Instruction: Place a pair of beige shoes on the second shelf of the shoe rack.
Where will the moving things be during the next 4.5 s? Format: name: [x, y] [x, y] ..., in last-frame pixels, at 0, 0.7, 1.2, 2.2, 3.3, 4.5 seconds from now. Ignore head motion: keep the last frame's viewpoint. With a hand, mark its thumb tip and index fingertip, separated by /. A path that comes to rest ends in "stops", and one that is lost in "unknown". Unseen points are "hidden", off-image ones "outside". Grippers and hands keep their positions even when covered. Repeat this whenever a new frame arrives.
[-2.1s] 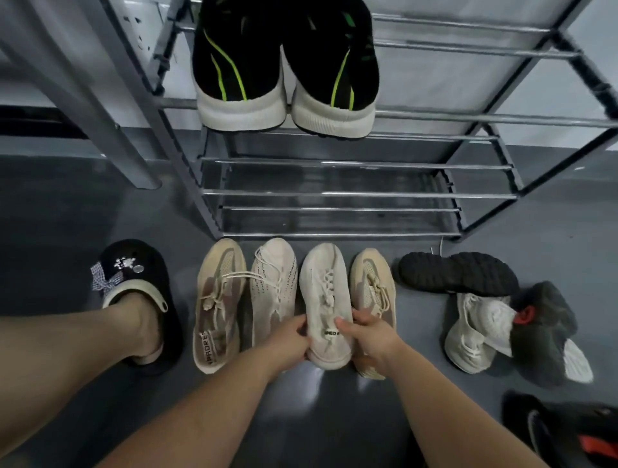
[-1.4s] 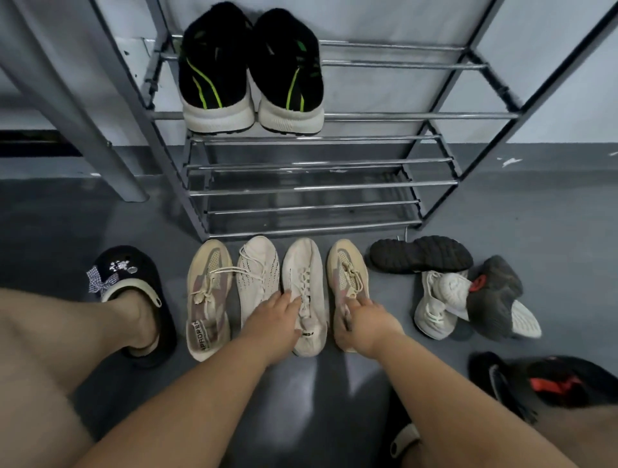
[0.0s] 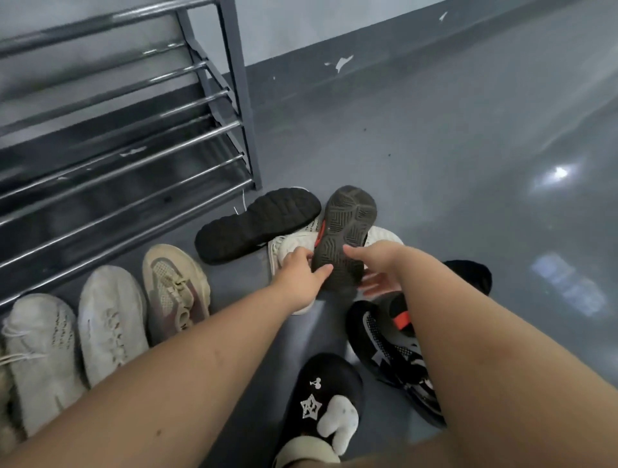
black shoe with red stripe: [344, 238] [214, 264] outside [12, 336] [95, 356] [220, 346]
left hand: [329, 264]/[311, 254] [182, 306]/[165, 260] outside outside outside/[30, 416] [143, 407]/[169, 394]
right hand: [340, 248]/[351, 264] [150, 254]/[154, 293] outside outside [52, 413]/[49, 426] [206, 362]/[189, 406]

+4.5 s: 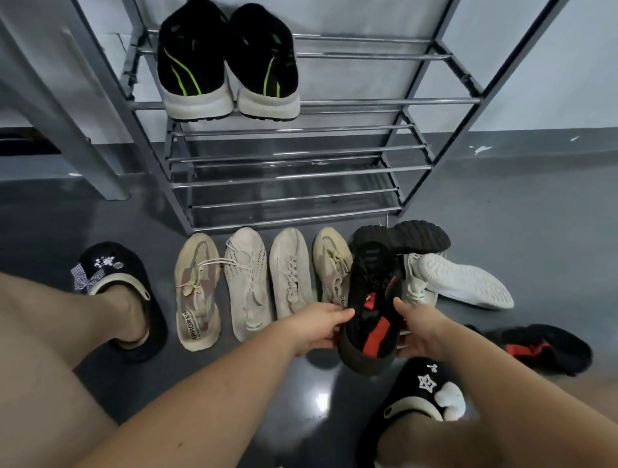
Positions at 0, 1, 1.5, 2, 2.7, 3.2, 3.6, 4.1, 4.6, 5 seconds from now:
black shoe with red stripe: [372, 307] [361, 339] [327, 365] stops
black sneaker with gray pattern: [402, 237] [402, 237] [402, 237] [402, 237] [402, 237] [398, 254] [391, 248] [329, 254] [351, 208] [359, 233]
left hand: [354, 310]/[359, 313] [335, 338]/[350, 340] [305, 326]/[302, 309] [348, 311]/[353, 276] [362, 251]/[356, 235] [379, 248]/[358, 241] [372, 238]/[359, 224] [311, 236]/[305, 211] [336, 222]/[332, 177] [337, 209]/[340, 216]
right hand: [393, 301]/[380, 322] [410, 307]/[402, 328] [379, 321]/[403, 314] [383, 303]/[393, 268] [391, 243]/[397, 227] [392, 229]/[398, 217] [392, 221]/[406, 217] [341, 233]/[359, 233] [381, 163]/[352, 210] [366, 240]/[363, 239]

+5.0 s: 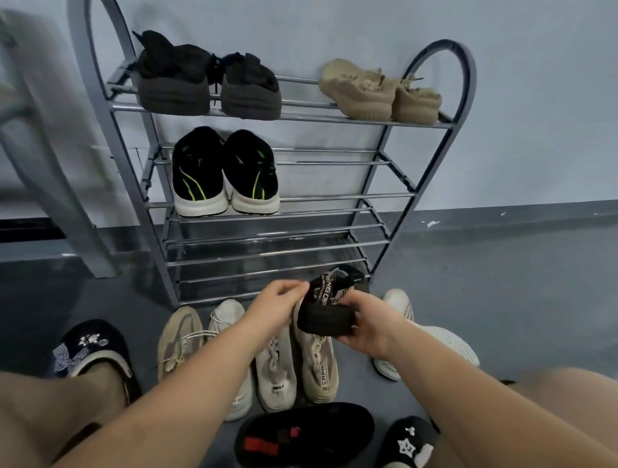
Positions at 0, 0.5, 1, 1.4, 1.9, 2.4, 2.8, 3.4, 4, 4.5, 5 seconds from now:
light beige knit sneaker: [449, 345] [449, 345] [449, 345] [449, 345] [449, 345] [449, 345] [430, 340] [427, 342] [315, 302] [303, 313] [296, 310]
black sneaker with gray pattern: [331, 300] [324, 311] [341, 362] [351, 348] [358, 332] stops
left hand: [310, 282]/[313, 287] [313, 328]/[320, 323] [335, 372]/[335, 371] [349, 364]/[347, 364] [359, 354]/[349, 329] [397, 327]/[385, 307] [400, 332]/[389, 328] [400, 323]/[389, 310] [304, 286]/[292, 270] [309, 327]/[305, 296] [283, 332]/[288, 324]
right hand: [334, 306]/[332, 306] [326, 321]/[322, 324] [335, 368]/[343, 384] [353, 358]/[359, 352] [382, 362]/[391, 340] [418, 337]/[426, 320] [409, 320]/[418, 315] [397, 318]/[412, 321] [314, 277]/[334, 263] [301, 288]/[294, 302] [297, 348]/[294, 324]

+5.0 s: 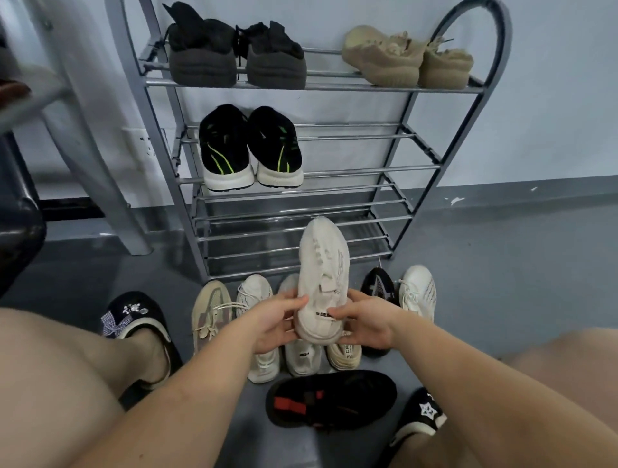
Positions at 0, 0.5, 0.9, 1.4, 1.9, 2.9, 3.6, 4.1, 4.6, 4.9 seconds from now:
light beige knit sneaker: [301, 352] [301, 352] [301, 352] [301, 352] [301, 295] [299, 304] [369, 224] [410, 175] [387, 144] [372, 139]
light beige knit sneaker: [323, 280] [322, 291] [341, 316] [348, 316] [340, 308] [341, 311] [423, 224] [455, 182] [429, 146] [412, 138]
left hand: [310, 299]/[315, 292] [307, 325]/[310, 305] [333, 345]/[326, 330] [290, 350]/[294, 352] [296, 343]/[277, 347] [277, 324]/[286, 323] [334, 236]/[345, 241] [371, 195]/[384, 200] [358, 150]/[356, 149] [346, 136]/[347, 140]
right hand: [324, 314]/[320, 293] [322, 325]/[324, 308] [344, 341]/[342, 333] [356, 335]/[357, 324] [351, 329]/[351, 316] [355, 328]/[348, 322] [443, 234]/[438, 235] [479, 192]/[469, 193] [452, 155]/[448, 155] [436, 133]/[429, 138]

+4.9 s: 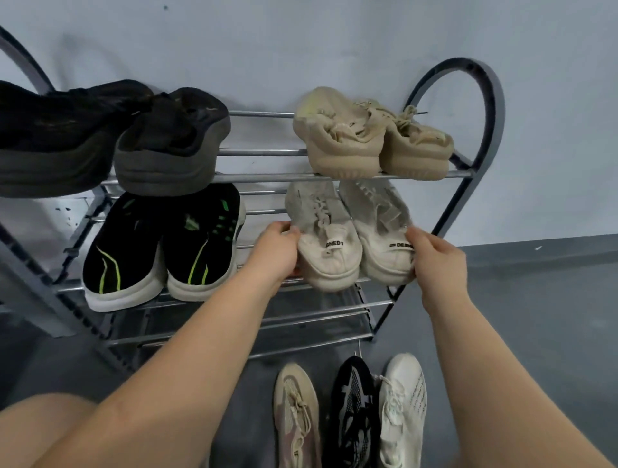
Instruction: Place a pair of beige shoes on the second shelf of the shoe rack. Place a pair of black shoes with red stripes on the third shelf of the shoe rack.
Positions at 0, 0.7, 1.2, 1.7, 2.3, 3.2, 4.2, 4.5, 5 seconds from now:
light beige knit sneaker: [325, 234] [314, 227] stops
light beige knit sneaker: [380, 230] [363, 226] stops
black shoe with red stripe: outside outside outside outside outside outside outside [439, 432] [274, 448]
left hand: [295, 225]/[300, 224] [290, 223]/[290, 227] [329, 257]/[297, 218] [314, 397]/[308, 328] outside/[333, 390] outside outside [420, 467]/[416, 459] outside
right hand: [411, 226]/[402, 230] [399, 222]/[384, 227] [365, 251]/[385, 226] [341, 395]/[365, 327] outside/[430, 391] outside outside outside/[435, 463] outside

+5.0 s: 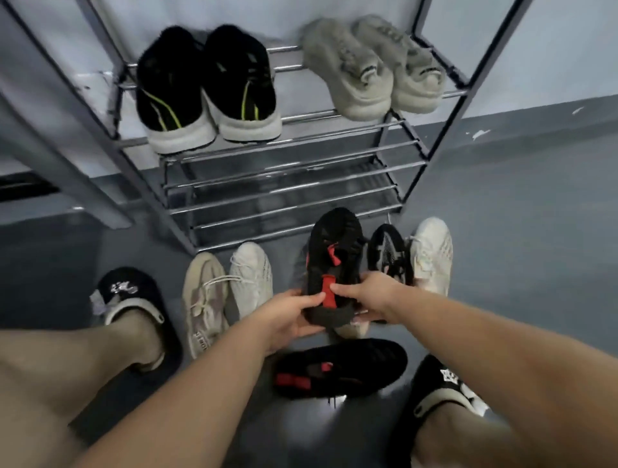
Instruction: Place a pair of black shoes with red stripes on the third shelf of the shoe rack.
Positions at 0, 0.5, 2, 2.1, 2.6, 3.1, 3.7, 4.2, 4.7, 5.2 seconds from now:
black shoe with red stripe: [339, 369] [339, 369] [338, 363] [339, 357] [330, 306] [345, 281] [342, 292] [346, 284] [404, 250] [316, 191]
black shoe with red stripe: [334, 266] [292, 279] [297, 285] [297, 285] [297, 285] [294, 291] [295, 289] [294, 291] [339, 264] [234, 205]
left hand: [329, 295]/[331, 293] [296, 302]/[295, 303] [343, 344]/[336, 335] [340, 339]/[336, 337] [309, 282]/[311, 294] [280, 299]/[275, 302] [283, 314]/[273, 317] [280, 313]/[283, 316] [321, 288]/[324, 286] [223, 222]/[229, 227]
right hand: [331, 292]/[338, 291] [296, 298]/[309, 298] [387, 321]/[399, 336] [385, 306]/[395, 324] [336, 296]/[349, 295] [334, 301]/[341, 294] [344, 301]/[352, 306] [351, 298]/[356, 300] [427, 276]/[422, 276] [319, 198]/[319, 206]

